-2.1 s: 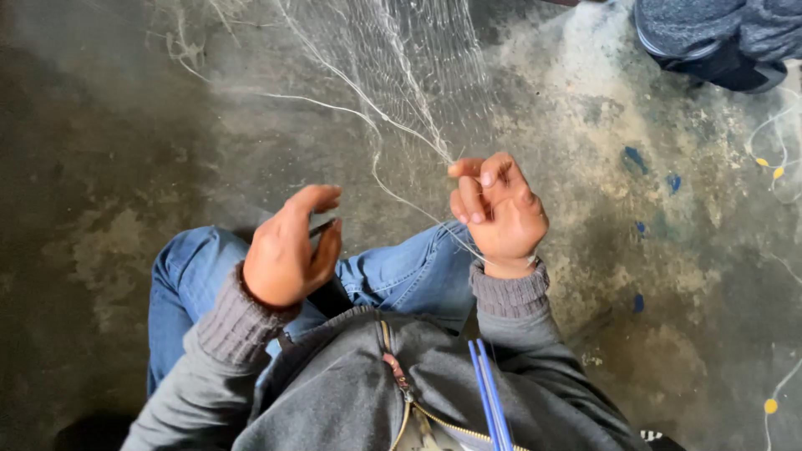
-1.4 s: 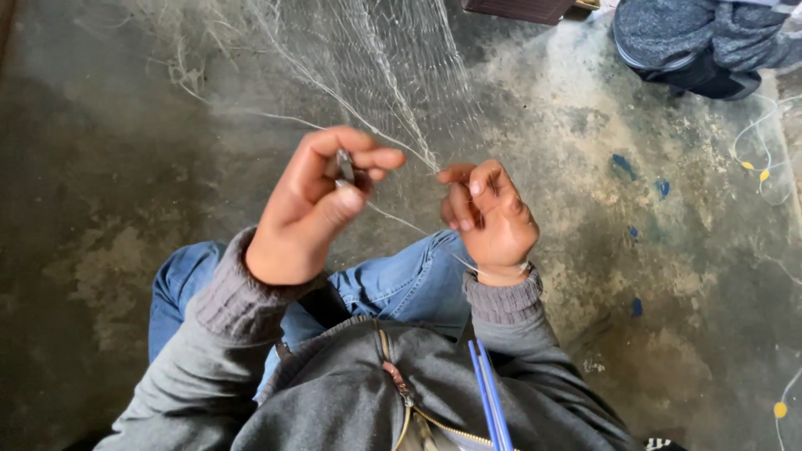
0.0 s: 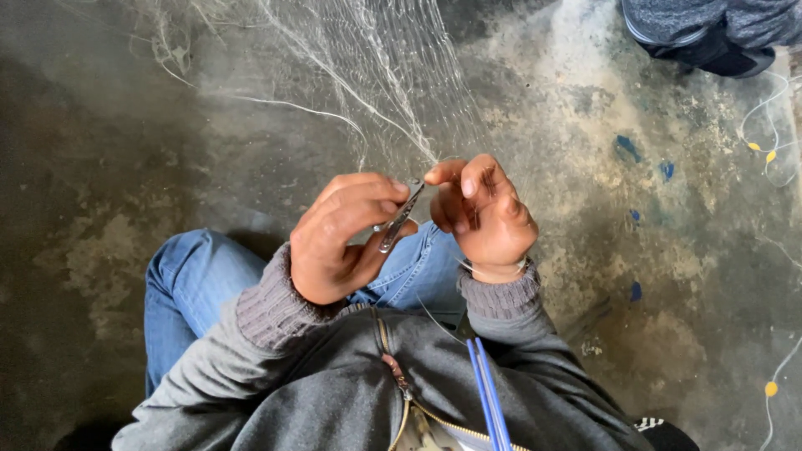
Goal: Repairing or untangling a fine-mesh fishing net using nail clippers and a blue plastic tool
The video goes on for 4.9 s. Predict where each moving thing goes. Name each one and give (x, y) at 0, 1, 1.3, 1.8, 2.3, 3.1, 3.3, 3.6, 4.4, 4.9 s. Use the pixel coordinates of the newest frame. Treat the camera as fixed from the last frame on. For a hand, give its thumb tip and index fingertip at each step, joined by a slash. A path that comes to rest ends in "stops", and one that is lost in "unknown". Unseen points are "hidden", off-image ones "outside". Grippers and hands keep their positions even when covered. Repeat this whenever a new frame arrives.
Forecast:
metal nail clippers: (400, 217) (399, 214) (397, 213) (393, 214) (362, 218) (441, 219) (448, 208) (463, 214) (519, 214) (485, 236)
fine-mesh fishing net: (376, 78) (377, 79) (374, 79) (373, 80) (375, 80) (377, 82) (377, 80) (376, 79) (383, 63) (385, 77)
left hand: (416, 225)/(397, 211) (412, 221)/(391, 205) (411, 220)/(389, 204) (408, 219)/(388, 211) (383, 222)/(347, 198) (447, 255)/(434, 184) (396, 242)/(414, 230) (374, 253)/(401, 253) (364, 350)/(386, 355) (368, 288)/(382, 301)
right hand: (508, 203)/(474, 194) (501, 202)/(468, 194) (500, 202)/(467, 193) (496, 203)/(464, 195) (496, 203)/(465, 190) (460, 203)/(448, 199) (476, 189)/(459, 192) (489, 189)/(471, 193) (543, 186)/(524, 191) (506, 210)/(494, 215)

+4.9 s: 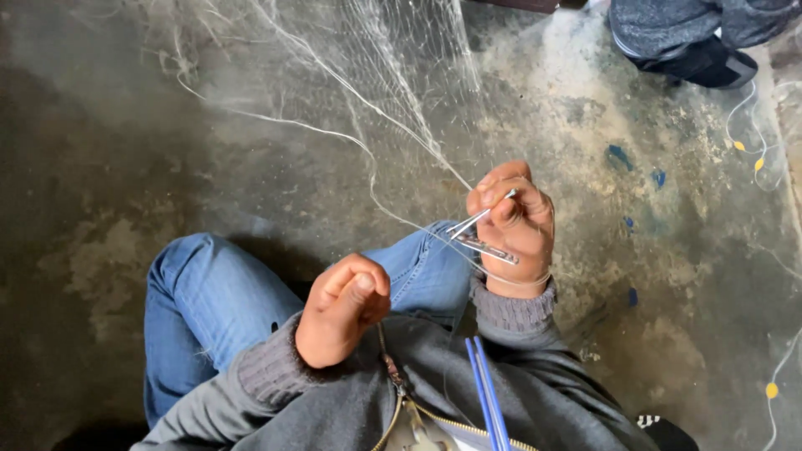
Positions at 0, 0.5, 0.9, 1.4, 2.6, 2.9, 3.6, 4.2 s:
metal nail clippers: (481, 227) (502, 195) (469, 212) (313, 246) (286, 259) (255, 261) (321, 258) (320, 289)
fine-mesh fishing net: (386, 78) (397, 65) (381, 75) (390, 68) (355, 115) (348, 112) (373, 141) (374, 176)
left hand: (369, 279)/(382, 293) (130, 304)/(75, 317) (458, 273)/(454, 226) (308, 245)/(321, 243) (295, 248)/(311, 254) (257, 250)/(276, 254) (331, 253)/(354, 250) (333, 278)/(344, 287)
right hand: (500, 201)/(489, 208) (528, 174)/(509, 178) (493, 203)/(481, 194) (548, 169)/(511, 153) (546, 158)/(510, 137) (575, 183)/(505, 144) (507, 191)/(430, 173) (526, 196)/(454, 215)

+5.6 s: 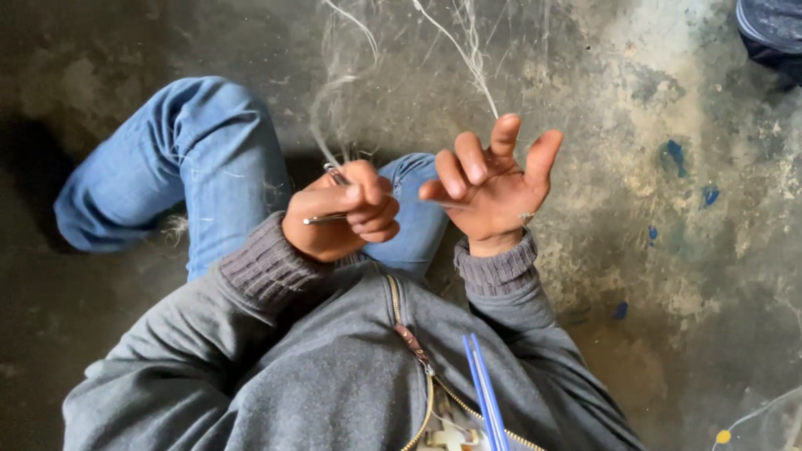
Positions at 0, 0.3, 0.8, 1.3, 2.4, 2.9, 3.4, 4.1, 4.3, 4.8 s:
metal nail clippers: (330, 195) (284, 199) (240, 187) (221, 183) (188, 168) (203, 238) (232, 248) (251, 247) (245, 251) (231, 239)
fine-mesh fishing net: (414, 69) (369, 64) (332, 55) (296, 53) (324, 74) (303, 61) (277, 58) (296, 80) (298, 80) (306, 82)
left hand: (360, 194)/(373, 202) (311, 191)/(327, 200) (261, 180)/(284, 185) (246, 171)/(272, 170) (209, 181)/(220, 143) (255, 243)/(246, 199) (279, 272)/(250, 222) (269, 283)/(265, 219) (264, 291)/(248, 234) (260, 269)/(229, 216)
right hand: (555, 132)/(507, 121) (533, 123)/(454, 87) (471, 124)/(412, 128) (439, 150)/(381, 148) (338, 183)/(376, 197) (324, 205)/(369, 207) (300, 259)/(320, 231) (314, 254)/(319, 227) (304, 254)/(309, 229) (308, 241)/(337, 216)

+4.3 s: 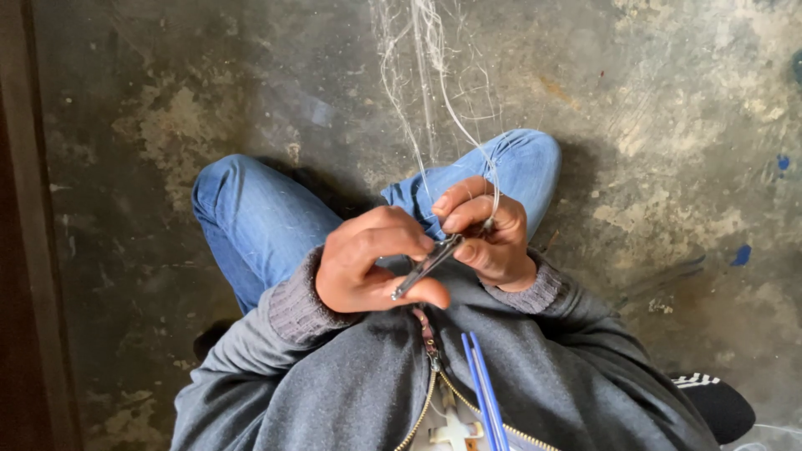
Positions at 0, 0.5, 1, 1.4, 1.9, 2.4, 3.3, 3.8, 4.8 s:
metal nail clippers: (426, 264) (408, 254) (427, 268) (398, 245) (401, 242) (404, 246) (403, 251) (379, 192) (372, 237)
left hand: (448, 299)/(430, 249) (436, 278)/(404, 233) (445, 303)/(426, 248) (419, 273)/(389, 221) (420, 277)/(398, 215) (428, 276)/(400, 218) (433, 267)/(407, 232) (369, 217)/(392, 180) (379, 276)/(390, 225)
right hand: (458, 255)/(450, 228) (449, 240)/(474, 210) (451, 269)/(451, 232) (460, 233)/(480, 206) (457, 233)/(477, 208) (455, 235)/(473, 210) (451, 232)/(468, 208) (485, 200)/(490, 187) (542, 153)/(533, 146)

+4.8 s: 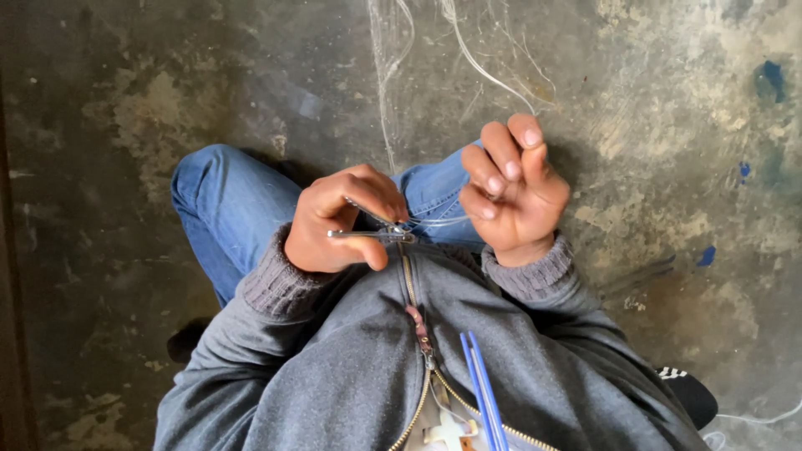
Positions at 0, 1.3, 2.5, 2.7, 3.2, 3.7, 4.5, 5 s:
metal nail clippers: (375, 229) (409, 227) (372, 227) (365, 167) (370, 160) (327, 167) (337, 206) (337, 210)
fine-mesh fishing net: (439, 69) (431, 78) (438, 70) (460, 62) (459, 58) (456, 59) (400, 58) (390, 60)
left hand: (382, 269)/(392, 217) (440, 246)/(408, 200) (410, 249)/(380, 206) (397, 164)/(364, 148) (384, 169)/(357, 158) (383, 160)/(391, 179) (358, 181)/(371, 200) (362, 187)/(374, 203)
right hand: (543, 150)/(534, 143) (499, 204)/(496, 193) (516, 180)/(505, 169) (551, 138)/(542, 126) (554, 149)/(546, 144) (556, 190)/(549, 194) (512, 127)/(523, 121) (470, 123)/(447, 90)

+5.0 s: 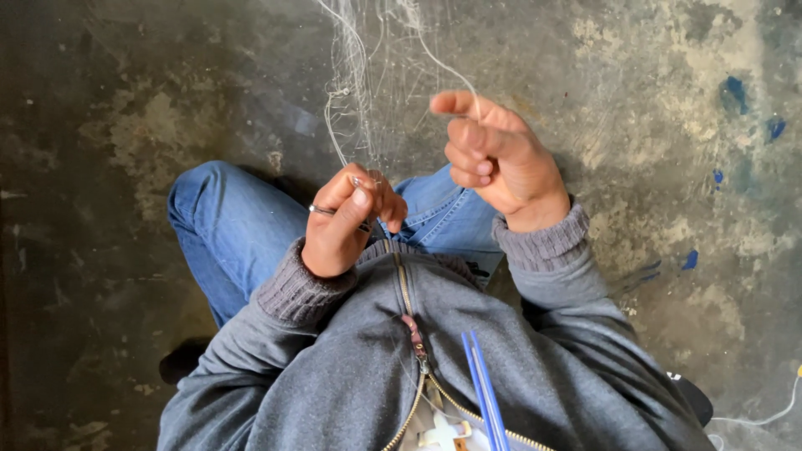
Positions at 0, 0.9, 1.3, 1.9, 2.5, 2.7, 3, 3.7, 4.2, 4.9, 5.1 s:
metal nail clippers: (341, 217) (339, 218) (337, 193) (359, 208) (416, 243) (422, 239) (421, 237) (415, 235) (405, 241) hidden hidden
fine-mesh fishing net: (388, 75) (416, 77) (428, 75) (448, 79) (434, 78) (432, 79) (438, 79) (430, 79) (433, 76) (471, 70) (460, 70)
left hand: (365, 194)/(376, 210) (362, 197)/(373, 214) (343, 169)/(360, 188) (372, 221)/(377, 163) (427, 247)/(393, 238) (432, 242)/(401, 236) (428, 239)/(401, 233) (426, 238)/(400, 229) (421, 242)/(392, 231) (350, 174)/(346, 159) (382, 159)/(367, 142)
right hand: (465, 132)/(441, 103) (540, 139)/(526, 148) (533, 155)/(518, 162) (530, 179)/(506, 169) (514, 211)/(495, 191) (510, 212)/(493, 192) (504, 214)/(490, 194) (499, 215)/(488, 193) (503, 213)/(489, 191) (539, 143)/(532, 134) (533, 141)/(528, 134)

